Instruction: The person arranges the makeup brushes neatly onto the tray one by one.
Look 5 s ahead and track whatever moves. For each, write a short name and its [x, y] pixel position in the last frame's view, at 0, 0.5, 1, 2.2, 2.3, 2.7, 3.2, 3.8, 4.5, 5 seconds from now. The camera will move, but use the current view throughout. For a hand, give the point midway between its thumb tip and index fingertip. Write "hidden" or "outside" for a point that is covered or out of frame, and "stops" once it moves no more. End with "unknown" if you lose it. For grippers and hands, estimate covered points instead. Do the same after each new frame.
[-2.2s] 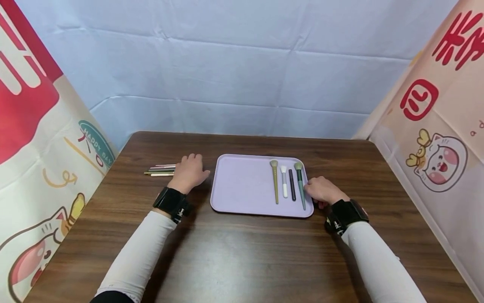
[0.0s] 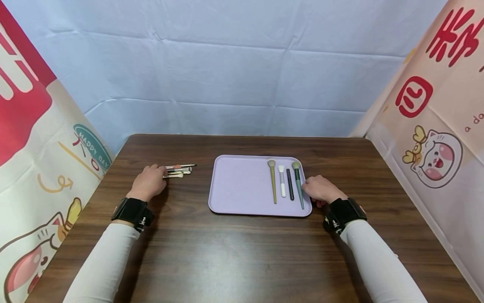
small white makeup brush: [166, 176] [165, 179] [167, 181] [182, 177] [183, 176] [189, 177] [196, 178] [206, 179] [225, 179] [236, 180]
left hand: [170, 178] [170, 180] [172, 181] [185, 177] [186, 177] [193, 178] [202, 181] [210, 180] [230, 179] [240, 180]

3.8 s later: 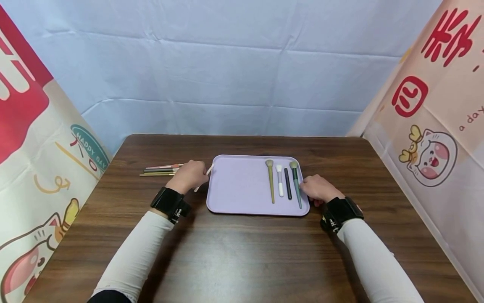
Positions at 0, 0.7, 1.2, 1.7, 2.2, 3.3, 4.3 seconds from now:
small white makeup brush: [204, 178] [223, 179] [234, 179] [243, 178] [250, 179] [261, 180] [263, 181]
left hand: [208, 180] [228, 179] [238, 180] [247, 179] [254, 178] [266, 180] [268, 182]

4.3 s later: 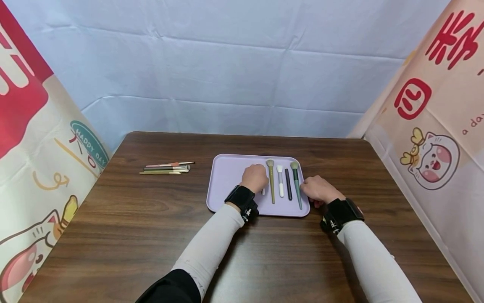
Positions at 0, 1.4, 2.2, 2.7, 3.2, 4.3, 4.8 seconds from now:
left hand: [269, 182] [248, 168] [229, 166] [220, 166] [211, 167] [179, 171] [171, 174]

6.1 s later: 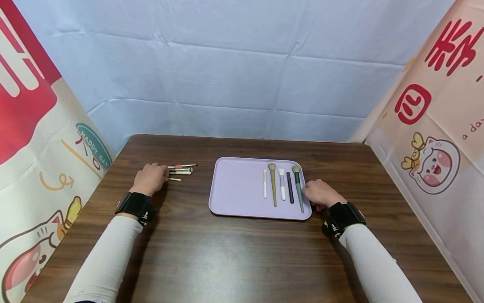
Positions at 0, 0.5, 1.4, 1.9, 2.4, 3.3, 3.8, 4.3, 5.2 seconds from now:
thin olive fine-tipped makeup brush: [162, 178] [164, 182] [173, 180] [185, 179] [197, 178] [218, 176] [227, 177] [234, 179] [246, 182]
left hand: [173, 179] [175, 182] [181, 180] [193, 180] [207, 176] [227, 174] [235, 174] [239, 175] [251, 178]

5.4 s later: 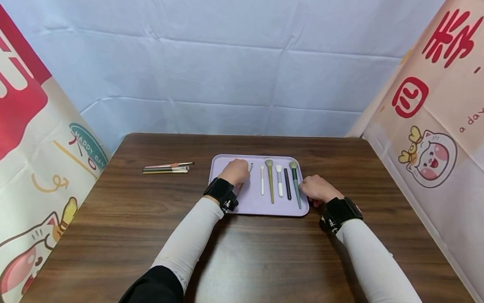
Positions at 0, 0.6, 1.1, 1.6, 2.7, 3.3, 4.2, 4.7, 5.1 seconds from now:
left hand: [250, 176] [256, 175] [259, 173] [261, 174] [260, 176] [255, 172] [237, 162] [224, 162] [213, 164]

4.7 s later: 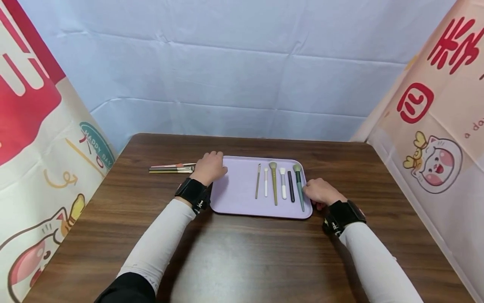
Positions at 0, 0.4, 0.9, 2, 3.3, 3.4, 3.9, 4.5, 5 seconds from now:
olive makeup brush with white tip: [171, 172] [171, 172] [171, 172] [171, 172] [171, 176] [171, 176] [174, 177] [182, 177] [193, 177]
left hand: [229, 163] [218, 165] [203, 165] [182, 173] [182, 176] [182, 177] [185, 177] [192, 176] [201, 175]

